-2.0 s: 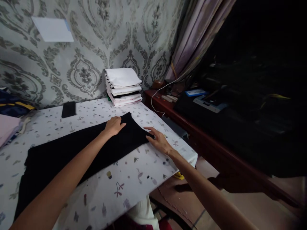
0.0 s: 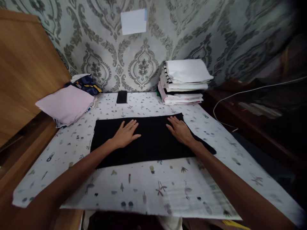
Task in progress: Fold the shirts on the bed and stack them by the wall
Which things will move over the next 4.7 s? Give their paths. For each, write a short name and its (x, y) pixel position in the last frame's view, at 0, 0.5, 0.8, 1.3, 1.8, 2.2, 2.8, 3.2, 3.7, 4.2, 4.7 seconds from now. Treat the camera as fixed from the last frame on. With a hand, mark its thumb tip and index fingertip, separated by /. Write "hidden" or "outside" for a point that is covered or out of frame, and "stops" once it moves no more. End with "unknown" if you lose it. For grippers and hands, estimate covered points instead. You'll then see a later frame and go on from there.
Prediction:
black shirt: (146, 139) (143, 137) (139, 139) (140, 138) (144, 142) (130, 140) (125, 139) (121, 147) (121, 148) (129, 143) (123, 139)
left hand: (140, 134)/(139, 124) (100, 122)/(98, 121) (99, 122)/(97, 121) (156, 113)/(155, 112) (177, 118)/(177, 115) (150, 110)/(151, 109) (121, 118)/(126, 116) (138, 125)/(140, 117) (141, 129)/(139, 119) (148, 118)/(155, 116) (137, 108)/(140, 108)
right hand: (168, 125)/(166, 119) (94, 171)/(95, 167) (95, 167)/(94, 165) (212, 152)/(217, 148) (210, 151)/(216, 153) (165, 151)/(167, 147) (132, 161)/(126, 160) (134, 147)/(133, 138) (138, 152)/(138, 140) (160, 152)/(164, 152) (155, 147)/(157, 152)

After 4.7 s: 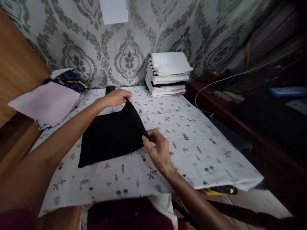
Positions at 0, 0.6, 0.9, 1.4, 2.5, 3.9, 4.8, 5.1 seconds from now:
black shirt: (114, 133) (99, 133) (99, 134) (97, 141) (97, 133) (96, 140) (178, 79) (179, 53)
left hand: (125, 102)/(129, 102) (80, 115)/(84, 114) (79, 120)/(84, 119) (99, 127)/(102, 119) (100, 162)/(105, 151) (96, 117)/(96, 115) (159, 79)/(155, 69) (165, 57)/(163, 47)
right hand: (143, 136)/(146, 140) (81, 156)/(80, 157) (79, 159)/(78, 159) (110, 156)/(108, 141) (106, 112)/(107, 114) (107, 148)/(111, 144) (199, 81)/(196, 74) (201, 51)/(198, 45)

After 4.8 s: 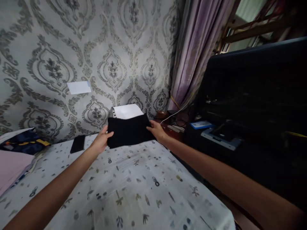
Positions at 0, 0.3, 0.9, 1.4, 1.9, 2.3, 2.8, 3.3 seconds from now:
black shirt: (130, 130) (130, 109) (129, 111) (129, 111) (127, 112) stops
pink printed T-shirt: (12, 167) (12, 167) (12, 167) (12, 167) outside (65, 186) (116, 193) (115, 176)
left hand: (115, 132)/(112, 124) (121, 112)/(118, 106) (120, 114)/(118, 110) (80, 148)/(80, 143) outside (67, 191)/(69, 192) (57, 224)/(65, 207) outside
right hand: (146, 128)/(143, 123) (144, 106)/(142, 103) (140, 107)/(142, 104) (122, 114)/(123, 110) (123, 121)/(123, 122) (94, 196)/(84, 177) (136, 202)/(126, 197) unknown

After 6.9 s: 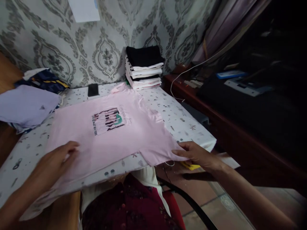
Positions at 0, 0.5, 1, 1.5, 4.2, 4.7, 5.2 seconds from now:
pink printed T-shirt: (106, 131) (105, 131) (107, 133) (111, 133) (108, 127) (109, 131) (110, 134)
left hand: (75, 151)/(77, 147) (143, 157)/(149, 155) (128, 133)/(129, 125) (116, 118)/(116, 112) (69, 103)/(69, 107) unknown
right hand: (171, 151)/(177, 154) (176, 158)/(177, 156) (138, 127)/(136, 118) (127, 106)/(127, 102) (127, 79)/(123, 80) (142, 105)/(140, 106) (138, 97)/(136, 100)

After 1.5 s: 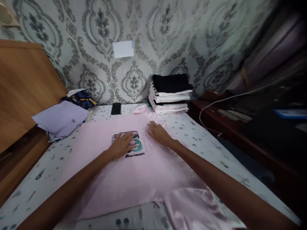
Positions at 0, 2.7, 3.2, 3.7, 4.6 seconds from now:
pink printed T-shirt: (127, 160) (125, 152) (126, 159) (126, 161) (128, 164)
left hand: (135, 144)/(135, 136) (94, 120)/(93, 123) unknown
right hand: (148, 131)/(148, 126) (150, 103)/(146, 103) (167, 135)/(164, 136) (161, 124)/(159, 126) (160, 145)/(158, 136)

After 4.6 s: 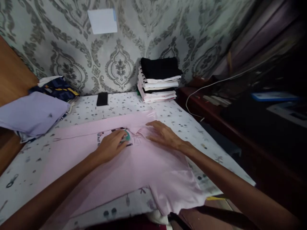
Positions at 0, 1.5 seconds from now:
left hand: (126, 140)/(125, 138) (136, 130)/(134, 128)
right hand: (148, 134)/(145, 125) (150, 125)/(147, 124)

